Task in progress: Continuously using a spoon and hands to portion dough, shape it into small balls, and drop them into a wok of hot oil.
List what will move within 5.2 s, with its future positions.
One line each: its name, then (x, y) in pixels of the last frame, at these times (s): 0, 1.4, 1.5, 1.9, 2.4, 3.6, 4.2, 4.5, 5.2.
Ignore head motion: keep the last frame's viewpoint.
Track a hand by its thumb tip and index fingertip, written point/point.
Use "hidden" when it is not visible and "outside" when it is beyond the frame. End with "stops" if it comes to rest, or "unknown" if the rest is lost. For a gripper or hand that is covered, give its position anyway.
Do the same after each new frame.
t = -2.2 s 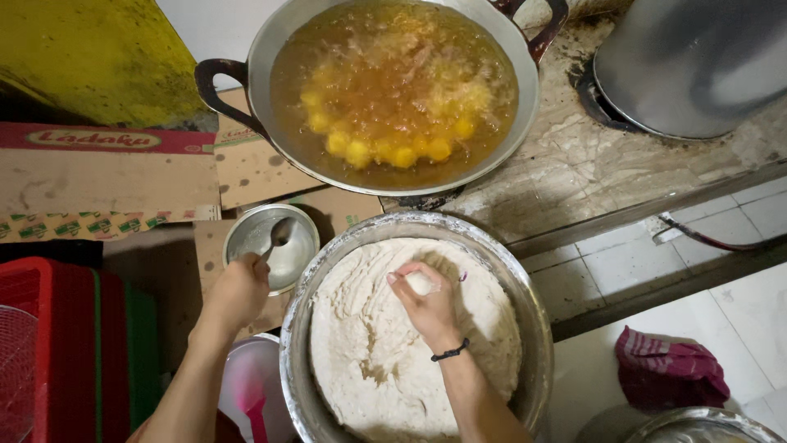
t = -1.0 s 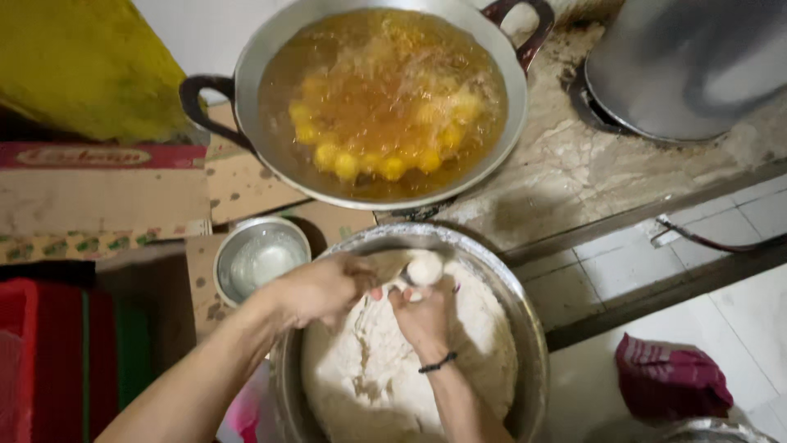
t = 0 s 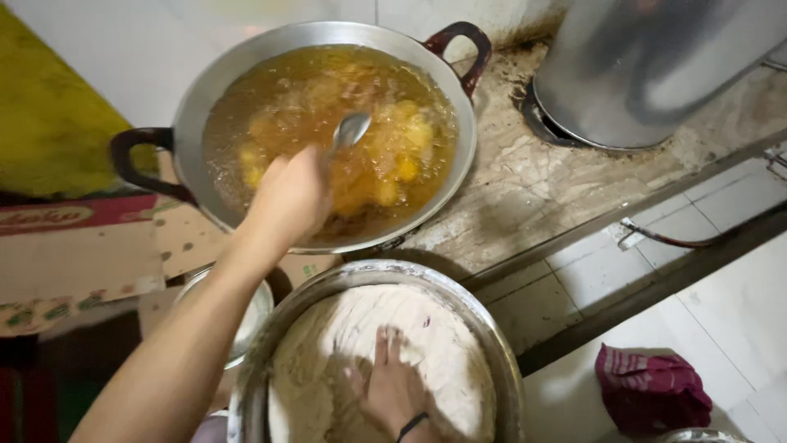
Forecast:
metal spoon: (343, 138) (225, 321) (220, 321) (308, 326) (339, 362) (315, 104) (211, 320) (217, 331) (219, 321)
left hand: (312, 183)/(314, 182) (211, 335)/(215, 337) (206, 341)/(214, 342) (262, 414)/(284, 379) (318, 398)/(334, 382) (272, 142)/(299, 110) (195, 346)/(197, 352) (199, 365)/(207, 363) (207, 346)/(209, 347)
right hand: (348, 366)/(382, 328) (337, 347)/(348, 340) (326, 358)/(349, 336) (338, 345)/(350, 338) (351, 346)/(360, 343) (348, 345)/(367, 297) (359, 342)/(351, 338) (357, 344)/(361, 325) (323, 356)/(345, 335)

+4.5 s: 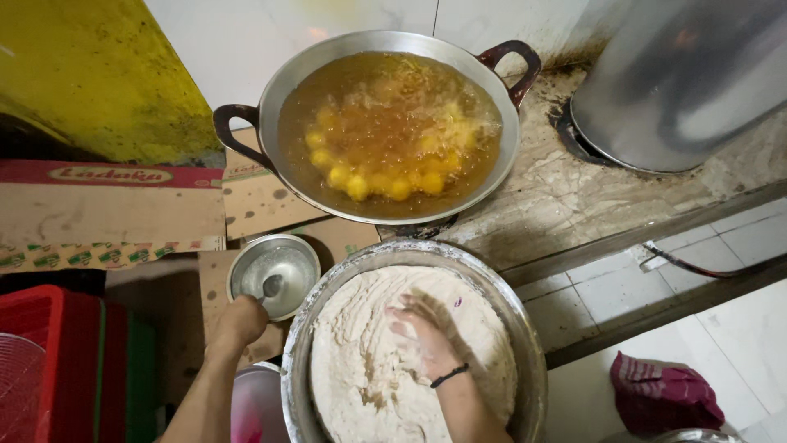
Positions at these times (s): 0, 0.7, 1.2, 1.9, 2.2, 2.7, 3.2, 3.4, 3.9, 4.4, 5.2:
metal spoon: (268, 290) (266, 286) (351, 288) (385, 312) (395, 215) (397, 89) (344, 112) (273, 195) (255, 290) (266, 293) (263, 281)
small dough ball: hidden (405, 308) (406, 307) (409, 306) (420, 207) (407, 92) hidden hidden hidden hidden hidden
left hand: (252, 317)/(256, 319) (255, 305)/(254, 308) (327, 343)/(330, 319) (361, 321)/(364, 340) (354, 238)/(373, 243) (393, 107)/(388, 108) (329, 165)/(322, 157) (249, 236)/(257, 236) (240, 311)/(244, 317) (254, 316)/(252, 316) (249, 302)/(252, 302)
right hand: (397, 311)/(399, 298) (371, 312)/(390, 298) (379, 303)/(386, 304) (390, 306)/(409, 309) (390, 296)/(404, 318) (381, 304)/(393, 324) (362, 336)/(373, 317) (335, 401)/(351, 381) (363, 367)/(372, 377) (382, 318)/(385, 310) (355, 314)/(372, 303)

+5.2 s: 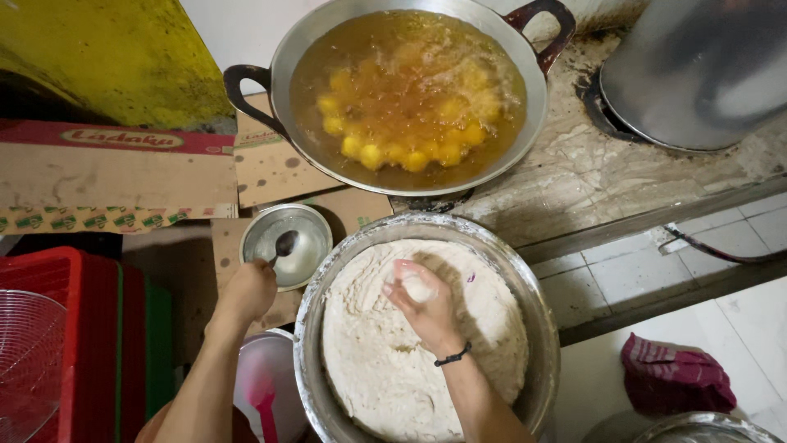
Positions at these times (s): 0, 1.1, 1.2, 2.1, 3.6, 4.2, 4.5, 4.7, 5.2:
metal spoon: (280, 250) (399, 289) (392, 243) (287, 129) (285, 258) (391, 268) (402, 292) (398, 294) (352, 165)
small dough ball: (416, 287) (428, 280) (419, 228) hidden hidden hidden hidden hidden hidden
small dough ball: hidden hidden hidden hidden (420, 292) (421, 290) (425, 288) (421, 289) (376, 146)
left hand: (267, 270)/(270, 270) (372, 296)/(382, 309) (347, 274)/(380, 267) (268, 163)/(277, 179) (270, 285)/(269, 285) (358, 322)/(363, 303) (373, 326)/(379, 310) (365, 326)/(373, 328) (324, 191)/(346, 200)
right hand: (375, 285)/(391, 275) (405, 280)/(437, 273) (408, 281)/(416, 298) (377, 343)/(392, 318) (384, 293)/(402, 286) (397, 281)/(404, 277) (405, 291)/(410, 295) (405, 299)/(409, 293) (406, 282)/(420, 302)

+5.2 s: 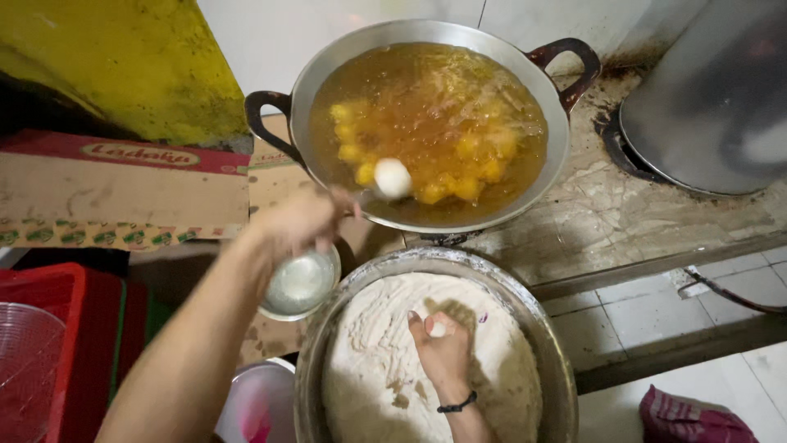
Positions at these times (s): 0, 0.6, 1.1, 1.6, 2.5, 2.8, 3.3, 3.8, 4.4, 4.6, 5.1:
metal spoon: (366, 194) (333, 77) (294, 238) (293, 288) (296, 282) (307, 270) (408, 327) (405, 335) (339, 86) (342, 76) (281, 217)
small dough ball: (392, 177) (361, 93) hidden hidden hidden hidden hidden hidden hidden hidden hidden
small dough ball: hidden hidden hidden hidden (432, 329) (429, 332) (430, 327) (431, 327) (354, 83) hidden hidden
left hand: (336, 219)/(358, 229) (320, 108)/(323, 111) (267, 275)/(279, 273) (281, 314)/(280, 314) (285, 295)/(286, 295) (291, 299)/(295, 298) (370, 371)/(379, 351) (381, 340)/(389, 357) (338, 100)/(336, 111) (333, 107)/(334, 111) (260, 252)/(268, 257)
right hand: (414, 315)/(428, 338) (392, 349)/(397, 350) (402, 387)/(416, 358) (430, 321)/(436, 314) (393, 328)/(412, 311) (397, 327)/(407, 324) (407, 329)/(412, 328) (411, 327)/(424, 319) (421, 317)/(432, 337) (431, 318)/(441, 332) (430, 367)/(449, 346)

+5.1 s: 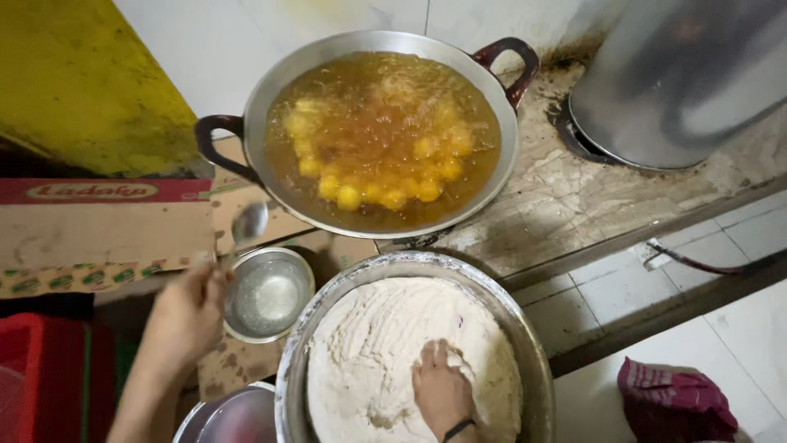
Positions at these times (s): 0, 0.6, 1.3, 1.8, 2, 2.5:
metal spoon: (242, 235) (269, 309) (264, 298) (359, 308) (378, 320) (377, 339)
left hand: (223, 272)/(233, 277) (259, 333)/(257, 330) (250, 318)/(254, 320) (334, 366)/(333, 345) (344, 376)/(350, 351) (350, 361)/(368, 356)
right hand: (412, 366)/(428, 342) (401, 327)/(405, 315) (377, 327)/(392, 318) (369, 328)/(385, 323) (378, 327)/(388, 316) (384, 333)/(398, 331)

